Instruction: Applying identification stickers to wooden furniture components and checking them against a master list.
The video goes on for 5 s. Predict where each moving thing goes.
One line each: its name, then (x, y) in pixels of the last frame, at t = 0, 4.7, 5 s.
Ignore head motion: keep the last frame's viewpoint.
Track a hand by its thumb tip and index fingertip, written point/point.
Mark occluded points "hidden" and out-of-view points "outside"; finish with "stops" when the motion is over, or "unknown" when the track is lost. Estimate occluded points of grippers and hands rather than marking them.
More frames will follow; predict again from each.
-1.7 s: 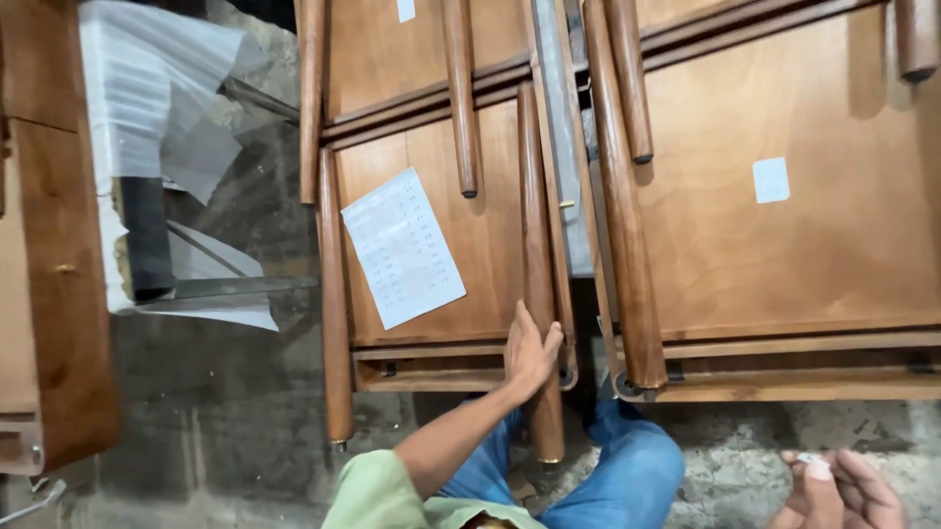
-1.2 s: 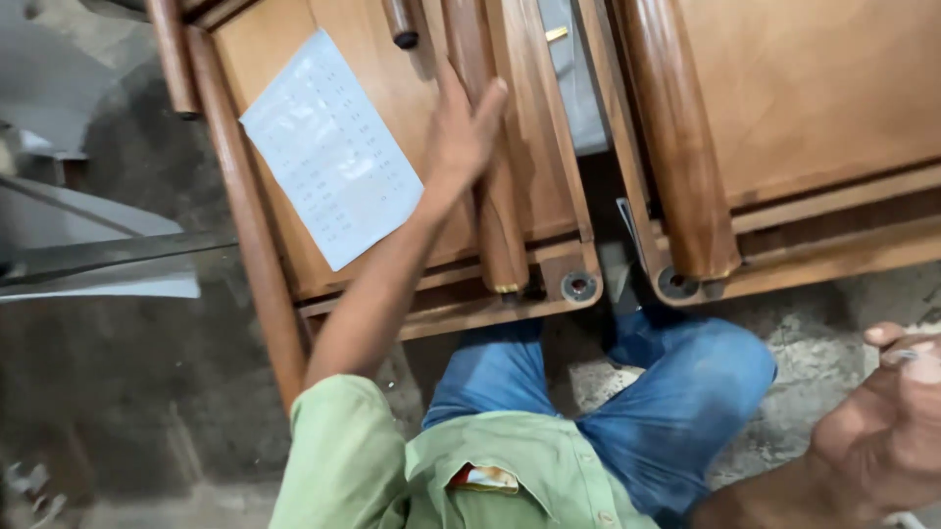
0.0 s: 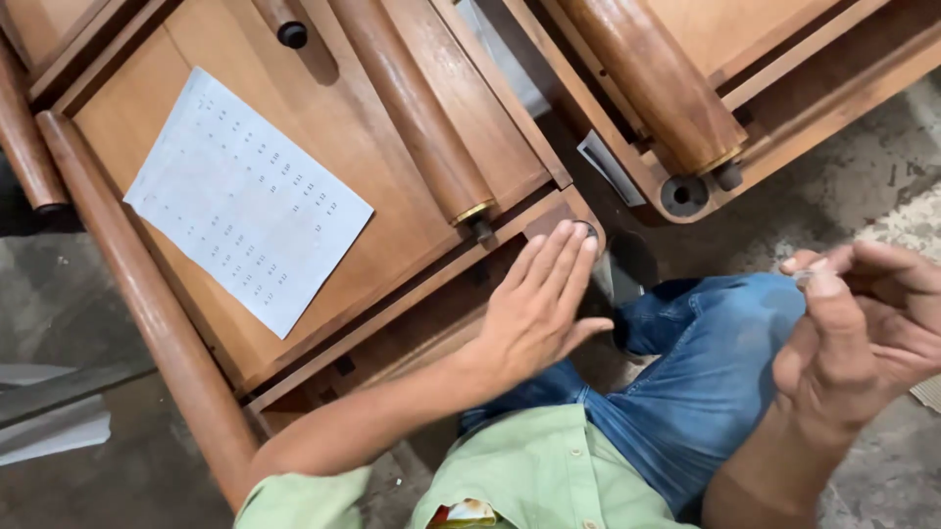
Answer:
small white identification sticker: (809, 270) hidden (638, 362)
left hand: (606, 312)/(586, 232) (554, 472)/(558, 476) (586, 425)/(597, 419)
right hand: (819, 280)/(852, 262) outside (661, 363)/(697, 324)

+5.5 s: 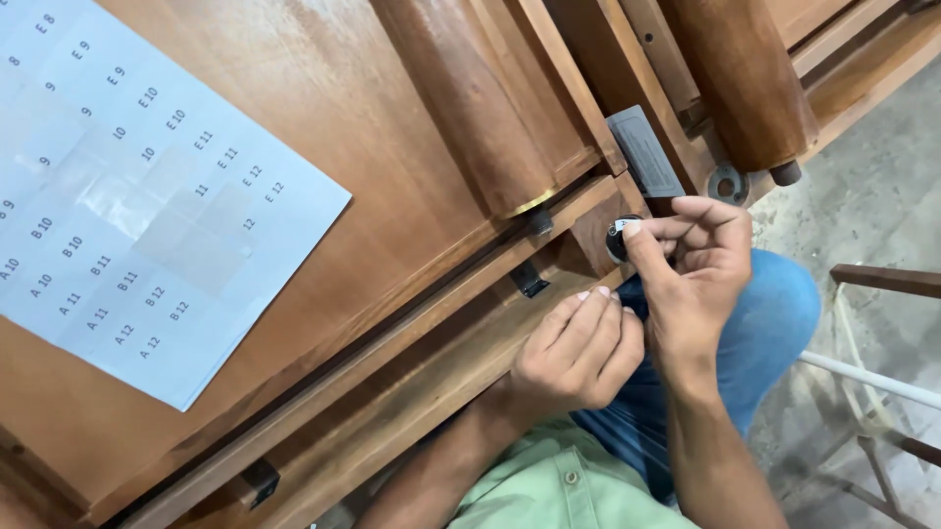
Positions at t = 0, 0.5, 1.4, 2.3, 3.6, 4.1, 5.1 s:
tapered wooden leg with brass ring: (456, 88) (456, 88) (456, 88) (456, 88) (390, 20) outside outside
small white identification sticker: (623, 225) (608, 217) hidden hidden (545, 196) stops
left hand: (626, 318)/(624, 308) (625, 316)/(619, 304) (623, 323)/(622, 311) (611, 342)/(613, 333) (535, 368)/(525, 348) (361, 64)/(454, 85) (362, 3)/(455, 20)
right hand: (635, 226)/(679, 204) (624, 207)/(670, 177) (629, 267)/(636, 228) (601, 290)/(607, 257) (455, 219)/(482, 111) (488, 215)/(448, 157) (544, 295)/(577, 298)

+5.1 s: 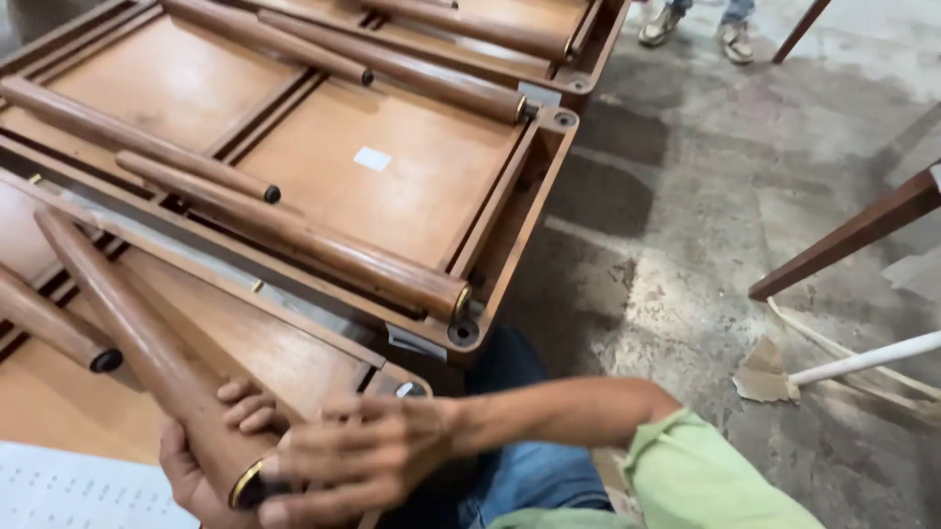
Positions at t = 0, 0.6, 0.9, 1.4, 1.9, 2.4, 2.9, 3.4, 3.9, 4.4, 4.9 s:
tapered wooden leg with brass ring: (154, 360) (119, 378) (124, 378) (112, 359) (64, 427) (111, 441) (126, 413) (41, 470) outside stops
white printed sticker sheet: (81, 494) (81, 494) (81, 494) (81, 494) (81, 494) (81, 494) (81, 494) (81, 494) outside outside outside
left hand: (164, 427)/(227, 394) (143, 445)/(208, 417) (164, 448)/(224, 425) (156, 437)/(220, 403) (74, 461)/(144, 421) (108, 435)/(185, 389) (230, 400)/(273, 381) outside outside outside outside
right hand: (316, 515)/(271, 518) (290, 478)/(200, 512) (292, 513)/(290, 512) (313, 496)/(250, 474) (328, 489)/(278, 481) (294, 423)/(221, 484) (273, 451)/(238, 447) (310, 468)/(252, 483) (319, 441)/(295, 398) (155, 482)/(116, 460) outside

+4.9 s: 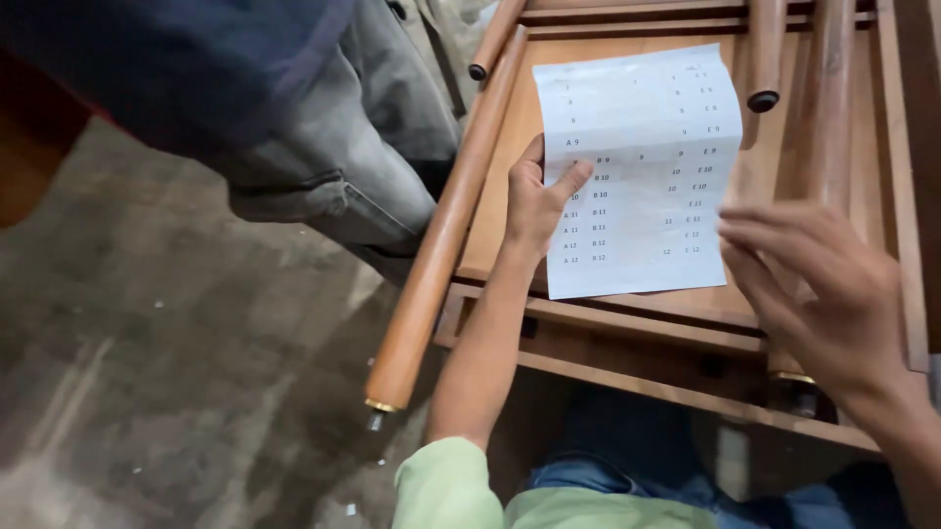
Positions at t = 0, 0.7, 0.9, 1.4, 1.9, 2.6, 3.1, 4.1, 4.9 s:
tapered wooden leg with brass ring: (829, 169) (829, 169) (829, 169) (829, 169) (829, 169) (829, 169) (829, 169) (856, 301) (839, 306)
white printed sticker sheet: (640, 169) (624, 180) (622, 182) (624, 193) (624, 200) (628, 202) (630, 223) stops
small white identification sticker: hidden hidden hidden hidden (606, 146) (636, 140) (833, 250) (919, 433) (854, 368)
left hand: (592, 165)/(584, 142) (615, 168)/(612, 152) (615, 169)/(612, 159) (614, 171)/(610, 151) (617, 170)/(613, 152) (600, 165)/(593, 144) (607, 181)/(585, 136) (826, 247)/(849, 269) (814, 250)/(844, 266)
right hand: (727, 254)/(727, 230) (607, 153)/(601, 134) (607, 152)/(600, 139) (611, 160)/(610, 146) (611, 148)/(608, 136) (651, 144)/(654, 136) (857, 259)/(843, 248) (939, 444)/(940, 435) (862, 377)/(886, 388)

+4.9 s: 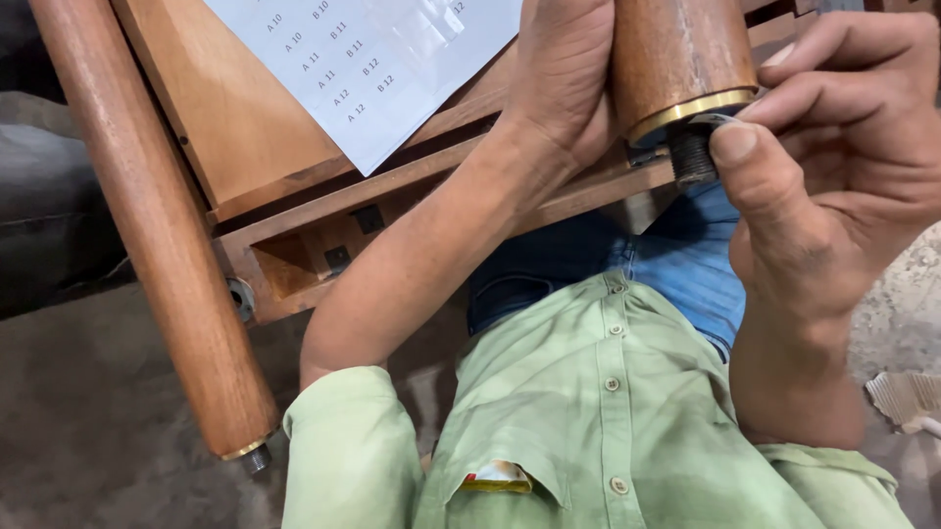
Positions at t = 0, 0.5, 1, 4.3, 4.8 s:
tapered wooden leg with brass ring: (676, 37) (681, 30) (661, 43) hidden outside
right hand: (728, 130)/(757, 127) (721, 132)/(750, 135) (706, 124)/(748, 161) unknown

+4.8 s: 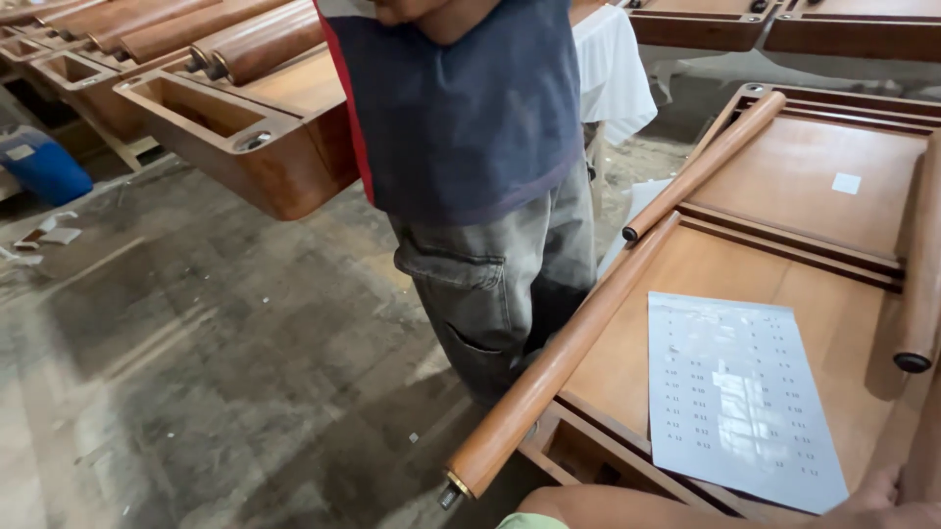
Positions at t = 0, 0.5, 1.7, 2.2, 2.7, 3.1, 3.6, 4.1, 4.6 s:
tapered wooden leg with brass ring: (926, 456) (873, 403) hidden hidden (857, 391) hidden hidden hidden hidden
tapered wooden leg with brass ring: (573, 350) (573, 350) (573, 350) (555, 363) (539, 393) (671, 377) (708, 380) (707, 388) (728, 406)
left hand: (934, 519)/(916, 488) (851, 516)/(844, 483) outside (509, 473)/(472, 417) outside outside/(534, 490) (526, 470)/(502, 419) (526, 482)/(481, 419) (517, 500)/(506, 440)

